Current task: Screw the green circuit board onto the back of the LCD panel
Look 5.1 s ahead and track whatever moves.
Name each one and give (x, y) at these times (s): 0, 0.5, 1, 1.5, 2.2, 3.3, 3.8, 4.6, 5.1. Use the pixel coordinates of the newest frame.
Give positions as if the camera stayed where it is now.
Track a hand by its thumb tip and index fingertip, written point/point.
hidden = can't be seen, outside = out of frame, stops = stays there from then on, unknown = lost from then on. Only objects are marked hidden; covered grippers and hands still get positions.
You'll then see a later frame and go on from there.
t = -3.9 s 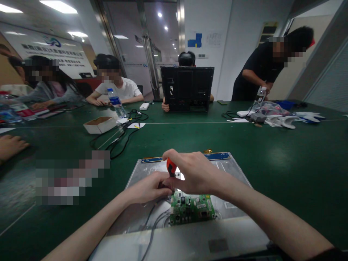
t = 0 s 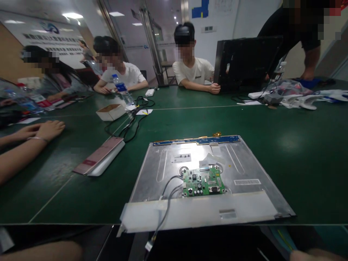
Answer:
orange and black screwdriver: hidden (241, 163) (231, 159) (218, 160) (201, 166) (200, 169) (195, 172) (192, 175) (183, 177)

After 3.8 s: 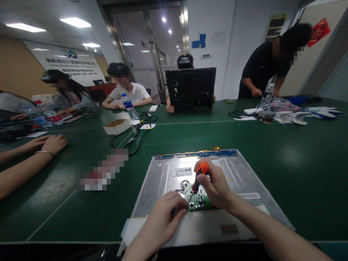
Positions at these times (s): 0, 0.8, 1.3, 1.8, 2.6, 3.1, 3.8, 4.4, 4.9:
orange and black screwdriver: (197, 184) (194, 186) (186, 188) (189, 185) (187, 185) (187, 184) (187, 184) (186, 187) (188, 187)
right hand: (198, 178)/(196, 176) (188, 184)/(190, 178) (181, 197)/(173, 180) (187, 189)/(180, 171) (182, 191)/(179, 174) (186, 191)/(178, 172) (189, 192)/(178, 172) (182, 193)/(179, 176) (179, 196)/(180, 176)

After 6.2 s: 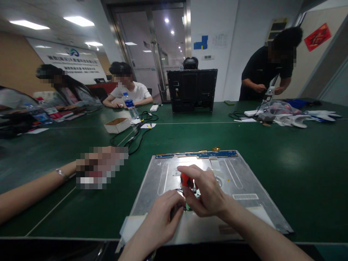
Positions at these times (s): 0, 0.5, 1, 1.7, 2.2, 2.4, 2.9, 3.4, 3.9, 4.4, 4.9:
right hand: (186, 191)/(178, 173) (183, 191)/(178, 173) (186, 191)/(178, 172) (184, 194)/(177, 173) (181, 190)/(178, 173) (182, 192)/(177, 173) (181, 191)/(178, 173) (185, 194)/(177, 173) (183, 192)/(178, 173) (185, 192)/(177, 173) (180, 194)/(177, 175)

